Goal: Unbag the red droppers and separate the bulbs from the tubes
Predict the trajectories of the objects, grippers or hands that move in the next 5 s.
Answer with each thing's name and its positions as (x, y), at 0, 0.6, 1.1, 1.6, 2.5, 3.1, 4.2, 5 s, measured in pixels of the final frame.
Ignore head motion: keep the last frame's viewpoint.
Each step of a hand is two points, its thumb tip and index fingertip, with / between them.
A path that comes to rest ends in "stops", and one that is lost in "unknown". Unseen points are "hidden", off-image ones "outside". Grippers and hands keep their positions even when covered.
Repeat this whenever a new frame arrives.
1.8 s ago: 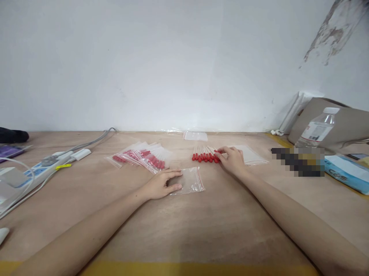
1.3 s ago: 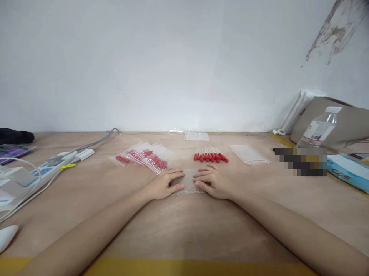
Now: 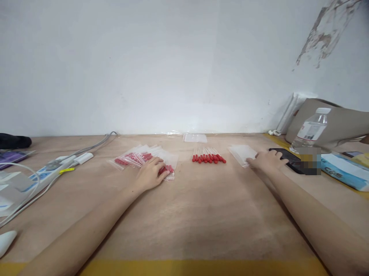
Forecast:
clear zip bag: (167, 165) (176, 172) (179, 171) (178, 172) (179, 170) (187, 182) (184, 179) (183, 178)
small bunch of red droppers: hidden hidden hidden hidden hidden (189, 177) (194, 169) (214, 155)
left hand: (170, 171)/(167, 168) (180, 184)/(182, 176) (179, 186)/(182, 182) (178, 178)/(179, 182) (178, 174)/(178, 178) (181, 189)/(185, 177) (179, 185)/(181, 175) (180, 185)/(182, 175)
right hand: (248, 159)/(258, 157) (189, 187)/(188, 182) (191, 175)/(193, 178) (186, 182)/(185, 185) (180, 183)/(181, 184) (198, 176)/(196, 177) (197, 171)/(194, 170) (212, 155)/(216, 148)

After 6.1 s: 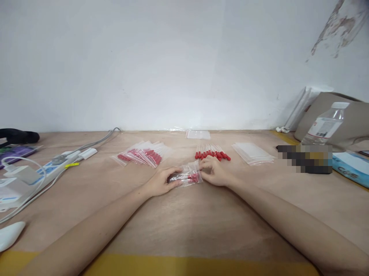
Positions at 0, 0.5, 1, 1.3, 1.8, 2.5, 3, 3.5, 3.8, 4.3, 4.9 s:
clear zip bag: (186, 174) (184, 174) (184, 175) (184, 175) (185, 175) (187, 173) (187, 173) (187, 173) (187, 173) (187, 173) (193, 175)
bunch of red droppers: (190, 178) (192, 176) (193, 173) (193, 176) (196, 169) (237, 137) (223, 148) (227, 150) (225, 152) stops
right hand: (200, 171)/(197, 173) (196, 183)/(196, 179) (195, 175)/(194, 173) (197, 181)/(197, 180) (196, 173)/(196, 172) (239, 138)/(237, 136) (225, 148)/(222, 146) (227, 153)/(225, 150) (227, 152)/(226, 150) (231, 147)/(228, 147) (201, 174)/(202, 163)

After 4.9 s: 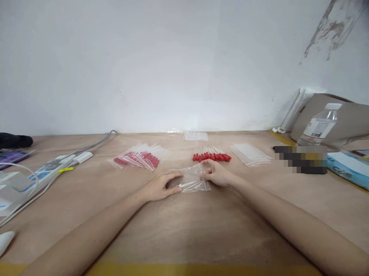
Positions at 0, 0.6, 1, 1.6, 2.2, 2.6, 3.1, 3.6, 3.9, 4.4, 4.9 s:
clear zip bag: (190, 179) (248, 145) (247, 153) (252, 154) stops
clear zip bag: (152, 157) (154, 158) (162, 157) (180, 170) (180, 171) (179, 170) (179, 169) (181, 189) (182, 187) (184, 184) (181, 184)
left hand: (181, 190)/(185, 174) (150, 168)/(158, 158) (160, 165)/(164, 163) (186, 186)/(191, 183) (187, 185)/(185, 187) (186, 184)/(186, 185) (182, 178)/(183, 183) (179, 184)/(183, 173) (180, 198)/(187, 177) (181, 191)/(187, 175) (181, 190)/(186, 175)
right hand: (199, 177)/(200, 165) (253, 145)/(256, 142) (242, 146)/(249, 144) (193, 183)/(190, 184) (190, 185)/(185, 186) (188, 181)/(187, 185) (185, 185)/(184, 188) (201, 184)/(198, 183) (196, 182)/(193, 183) (194, 188)/(189, 178) (189, 194)/(189, 185)

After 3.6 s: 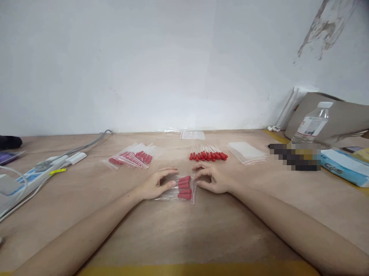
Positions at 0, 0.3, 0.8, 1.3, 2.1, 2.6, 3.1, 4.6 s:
clear zip bag: (178, 189) (179, 187) (180, 183) (178, 183) (180, 182) (180, 182) (180, 181) (182, 186)
bunch of red droppers: (182, 185) (181, 183) (184, 182) (182, 181) (190, 174) (201, 164) (199, 153) (199, 154)
small bunch of red droppers: hidden hidden hidden hidden hidden (180, 179) (180, 178) (185, 185)
left hand: (176, 184)/(180, 173) (177, 197)/(183, 176) (178, 191)/(184, 174) (178, 190)/(183, 174) (177, 188)/(183, 174) (177, 188)/(182, 174) (178, 188)/(183, 174) (179, 194)/(184, 176)
right hand: (198, 183)/(194, 182) (193, 182)/(190, 182) (191, 187)/(186, 178) (186, 193)/(186, 184) (192, 177)/(195, 171) (204, 159)/(207, 158) (199, 151)/(196, 151) (189, 191)/(190, 179)

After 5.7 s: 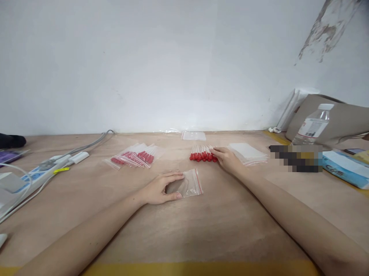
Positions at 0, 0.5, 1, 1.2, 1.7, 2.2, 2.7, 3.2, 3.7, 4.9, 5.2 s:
clear zip bag: (186, 184) (188, 185) (188, 185) (209, 155) (244, 153) (249, 153) stops
clear zip bag of red droppers: (148, 155) (148, 155) (148, 155) (148, 155) (151, 156) (160, 161) (184, 194) (193, 182) (196, 179) (198, 184) (197, 186)
left hand: (180, 197)/(186, 176) (180, 197)/(186, 177) (178, 187)/(182, 172) (173, 175)/(174, 167) (148, 168)/(154, 156) (159, 169)/(165, 168) (181, 201)/(194, 204) (183, 178)/(180, 165) (190, 178)/(180, 163) (182, 179)/(187, 177) (186, 178)/(189, 183)
right hand: (217, 155)/(208, 151) (192, 175)/(198, 169) (193, 175)/(197, 172) (225, 144)/(224, 141) (257, 164)/(253, 160) (205, 177)/(203, 176) (197, 201)/(189, 191) (199, 187)/(198, 183) (198, 175)/(195, 174) (193, 171)/(191, 174) (193, 173)/(190, 175)

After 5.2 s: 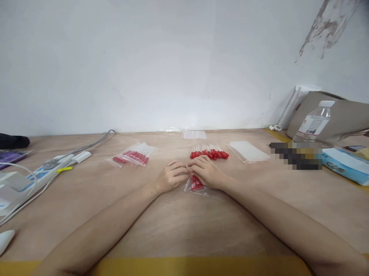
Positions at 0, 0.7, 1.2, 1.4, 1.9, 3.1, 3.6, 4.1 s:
left hand: (187, 176)/(189, 181) (192, 171)/(187, 177) (189, 172)/(187, 178) (188, 173)/(192, 176) (182, 171)/(180, 178) (190, 188)/(196, 174) (189, 187)/(195, 179) (190, 190)/(196, 182)
right hand: (193, 171)/(191, 174) (194, 170)/(192, 173) (190, 171)/(191, 174) (190, 171)/(189, 173) (191, 173)/(190, 176) (203, 180)/(202, 174) stops

